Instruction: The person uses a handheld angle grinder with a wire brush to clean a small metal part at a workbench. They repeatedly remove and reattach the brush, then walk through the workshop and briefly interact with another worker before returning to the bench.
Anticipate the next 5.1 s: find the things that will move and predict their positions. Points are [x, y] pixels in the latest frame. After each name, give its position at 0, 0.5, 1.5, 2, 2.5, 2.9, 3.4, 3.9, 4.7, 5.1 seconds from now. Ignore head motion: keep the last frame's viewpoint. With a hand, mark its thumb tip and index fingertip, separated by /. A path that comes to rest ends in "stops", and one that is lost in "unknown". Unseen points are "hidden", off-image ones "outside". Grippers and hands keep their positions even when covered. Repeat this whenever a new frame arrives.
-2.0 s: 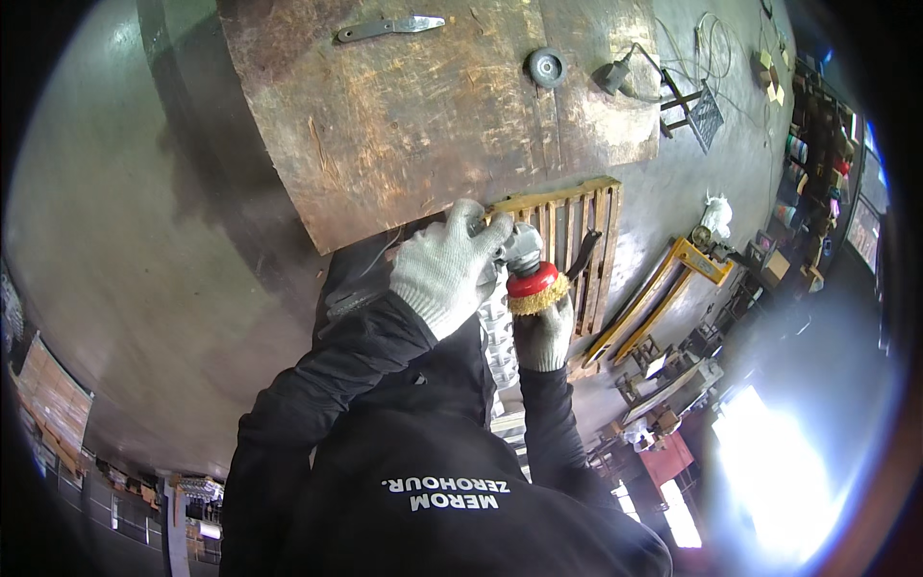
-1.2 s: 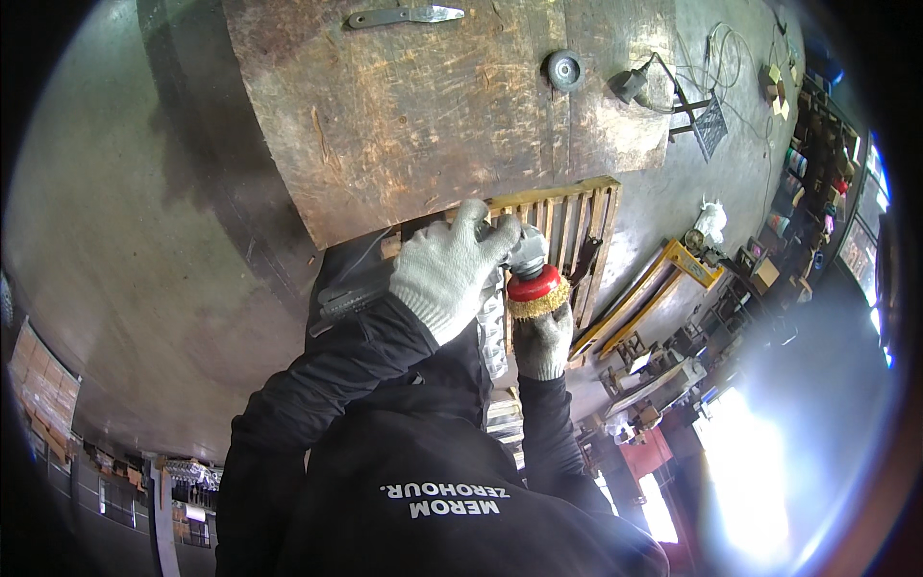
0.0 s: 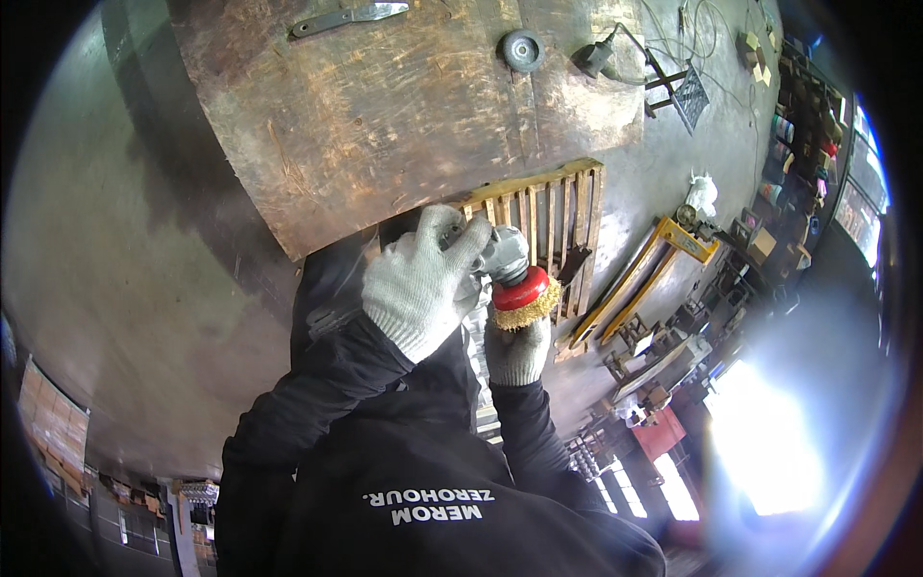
grey angle grinder: [490, 257] [499, 262] [496, 266] [498, 266] [508, 277] [512, 277] [525, 286] [524, 269] stops
red wire cup brush: [525, 297] [531, 302] [530, 307] [531, 307] [542, 320] [545, 321] [553, 328] [554, 310] [541, 303] [544, 305]
black pin spanner wrench: [567, 271] [556, 274] hidden hidden [595, 296] [619, 303] [639, 316] [619, 302] [605, 290] [600, 282]
left hand: [469, 289]/[478, 226] [477, 291]/[490, 228] [468, 296]/[489, 233] [471, 296]/[492, 232] [480, 305]/[512, 246] [484, 305]/[517, 247] [488, 313]/[525, 255] [504, 299]/[518, 241] [489, 289]/[510, 237] [491, 295]/[509, 241]
right hand: [524, 299]/[520, 277] [512, 315]/[511, 308] [515, 315]/[507, 312] [519, 316]/[507, 309] [512, 337]/[514, 325] [530, 325]/[529, 300] [546, 331]/[546, 300] [554, 320]/[548, 312] [542, 310]/[548, 288] [546, 316]/[546, 287]

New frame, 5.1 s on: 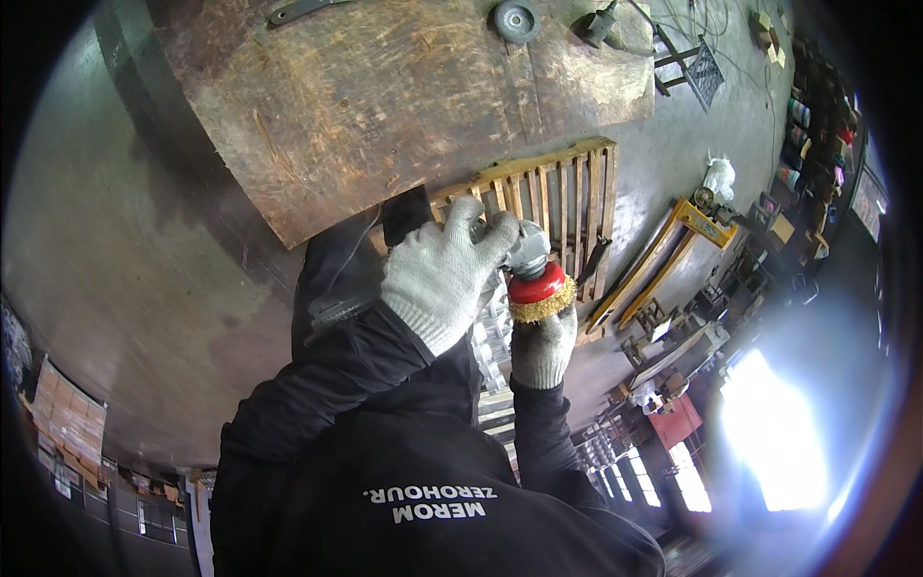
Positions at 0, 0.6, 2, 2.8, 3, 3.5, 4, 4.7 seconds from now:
grey angle grinder: [516, 251] [493, 226] [383, 236] [383, 240] [386, 244] [386, 249] [390, 252] [464, 174]
red wire cup brush: [541, 291] [537, 264] [431, 154] [446, 158] [451, 163] [449, 166] [456, 169] [523, 195]
black pin spanner wrench: [590, 267] [594, 261] [441, 103] stops
small metal lock nut: hidden hidden [428, 153] [447, 165] [449, 167] [452, 170] [457, 176] hidden
left hand: [482, 281]/[500, 221] [472, 266]/[474, 199] [431, 198]/[399, 138] [400, 153]/[416, 138] [438, 197]/[416, 142] [440, 178]/[418, 141] [442, 187]/[428, 144] [474, 217]/[444, 153]
right hand: [544, 304]/[546, 271] [561, 283]/[550, 266] [512, 108]/[516, 90] [477, 179]/[467, 160] [469, 187]/[462, 172] [487, 186]/[476, 169] [488, 185]/[472, 173] [569, 212]/[556, 177]

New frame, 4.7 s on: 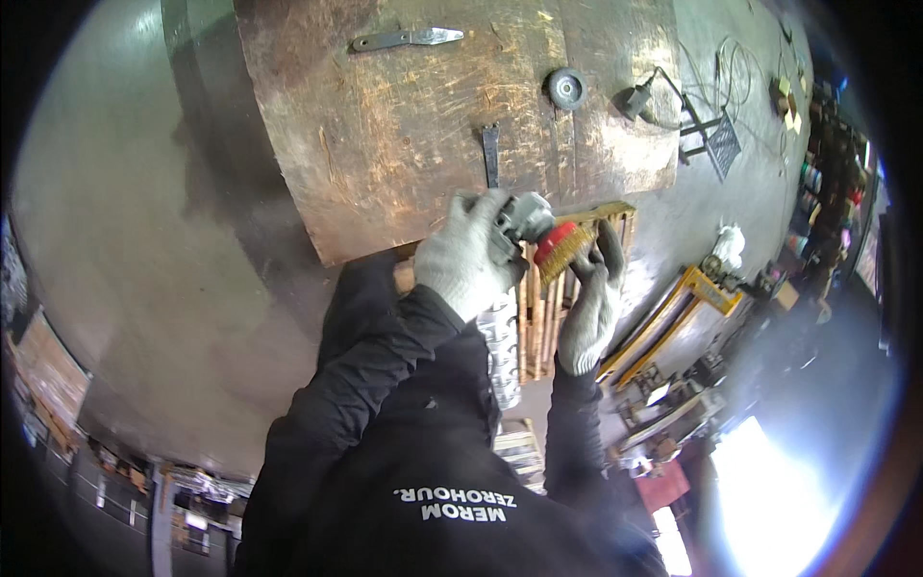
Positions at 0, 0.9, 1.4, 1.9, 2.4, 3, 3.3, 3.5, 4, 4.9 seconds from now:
grey angle grinder: [515, 225] [537, 246] [521, 238] [520, 235] [507, 226] [458, 214] [465, 213] [476, 205] [483, 207] [477, 214]
red wire cup brush: [564, 250] [559, 269] [552, 264] [557, 264] [562, 256] [568, 153] stops
small metal lock nut: hidden hidden hidden hidden hidden [577, 158] [586, 164] [599, 187] [598, 157] [598, 157]
round metal flange washer: hidden hidden hidden hidden hidden [490, 192] [490, 187] [501, 184] [510, 188] [529, 230]
left hand: [518, 264]/[501, 204] [525, 288]/[518, 226] [508, 273]/[505, 216] [508, 273]/[504, 210] [512, 261]/[491, 200] [486, 231]/[452, 181] [499, 232]/[466, 181] [515, 233]/[481, 180] [517, 232]/[480, 177] [486, 251]/[461, 185]
right hand: [602, 267]/[593, 236] [606, 298]/[620, 268] [570, 282]/[567, 257] [567, 282]/[563, 256] [586, 281]/[580, 266] [582, 164]/[581, 160] [591, 177]/[588, 168] [602, 192]/[597, 190] [591, 198]/[594, 193] [514, 245]/[532, 218]

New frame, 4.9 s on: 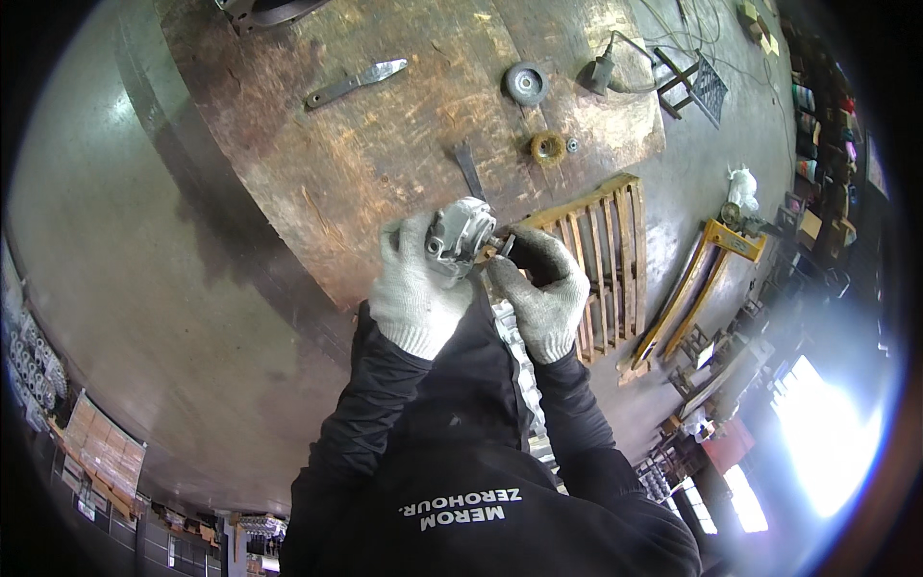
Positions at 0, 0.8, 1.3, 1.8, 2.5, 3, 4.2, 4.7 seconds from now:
grey angle grinder: [454, 242] [452, 255] [455, 259] [460, 257] [446, 251] [459, 250] [475, 253] [482, 259]
round metal flange washer: [506, 247] [522, 270] [524, 269] [512, 269] [546, 276] [505, 255] [518, 260] [517, 264]
left hand: [473, 275]/[431, 219] [471, 284]/[426, 225] [478, 291]/[430, 234] [476, 292]/[433, 235] [470, 282]/[422, 230] [470, 281]/[431, 227] [471, 288]/[447, 229] [476, 292]/[455, 236]
right hand: [494, 266]/[508, 234] [526, 287]/[516, 247] [535, 289]/[517, 249] [503, 295]/[522, 252] [532, 274]/[546, 243] [493, 277]/[514, 240] [511, 281]/[523, 244] [510, 279]/[520, 251]

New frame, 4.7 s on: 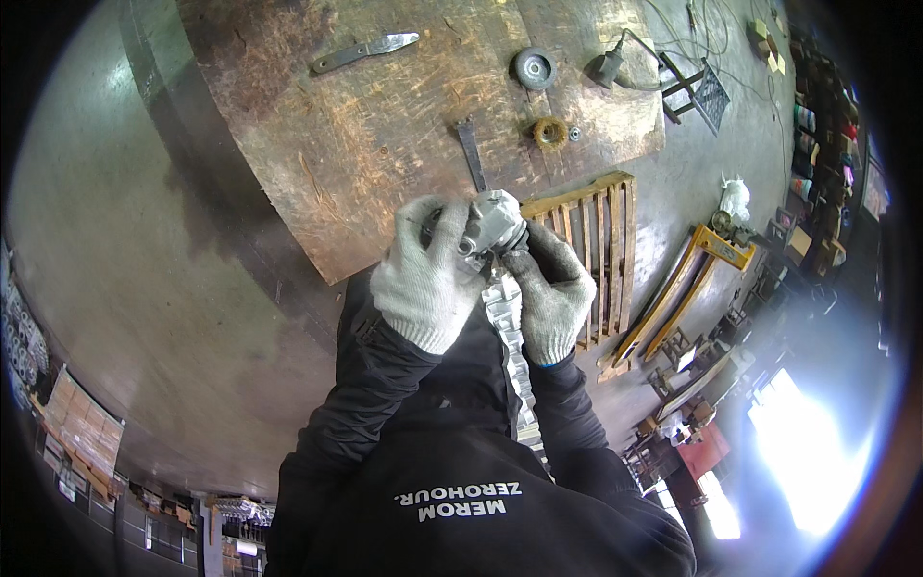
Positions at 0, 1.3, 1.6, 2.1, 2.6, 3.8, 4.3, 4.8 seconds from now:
grey angle grinder: [485, 231] [422, 225] [428, 223] [449, 224] [451, 240] [447, 294] stops
red wire cup brush: [549, 134] [547, 141] [586, 197] [581, 225] [504, 223] [491, 231] stops
round metal flange washer: [519, 239] [440, 200] [448, 201] [475, 208] hidden hidden hidden hidden
left hand: [475, 266]/[460, 204] [458, 237]/[413, 195] [463, 237]/[422, 195] [483, 242]/[443, 194] [462, 230]/[448, 195] [481, 268]/[458, 208] [474, 249]/[454, 199] [464, 256]/[454, 200]
right hand: [511, 254]/[522, 227] [551, 142]/[553, 142] [583, 174]/[566, 168] [554, 216]/[548, 199] [515, 224]/[533, 204] [475, 278]/[537, 199] [477, 273]/[538, 201] [474, 269]/[537, 198]

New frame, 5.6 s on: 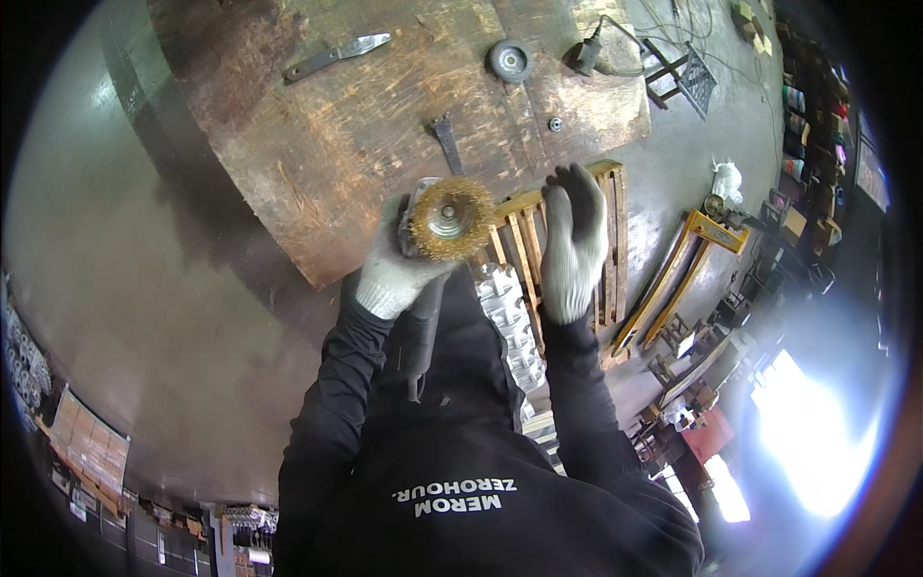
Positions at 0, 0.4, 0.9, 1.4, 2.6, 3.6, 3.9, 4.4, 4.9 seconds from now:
grey angle grinder: [425, 291] [404, 288] [418, 289] [427, 303] stops
red wire cup brush: [451, 218] [415, 220] [435, 208] [462, 213] [464, 211] [472, 213] stops
small metal lock nut: [555, 124] [560, 124] [542, 145] [458, 230] [464, 210] [467, 223] stops
left hand: [451, 250]/[422, 197] [427, 249]/[394, 206] [447, 236]/[406, 195] [444, 241]/[430, 194] [426, 217]/[430, 189] [404, 205]/[432, 189] [396, 197]/[430, 189] [396, 195]/[440, 189] [396, 192]/[441, 185]
right hand: [553, 204]/[572, 173] [549, 127]/[560, 122] [549, 161]/[551, 153] [483, 245]/[493, 230] [498, 263]/[491, 243] [487, 258]/[477, 229] [480, 261]/[475, 237] [489, 258]/[481, 237] [490, 258]/[481, 237]

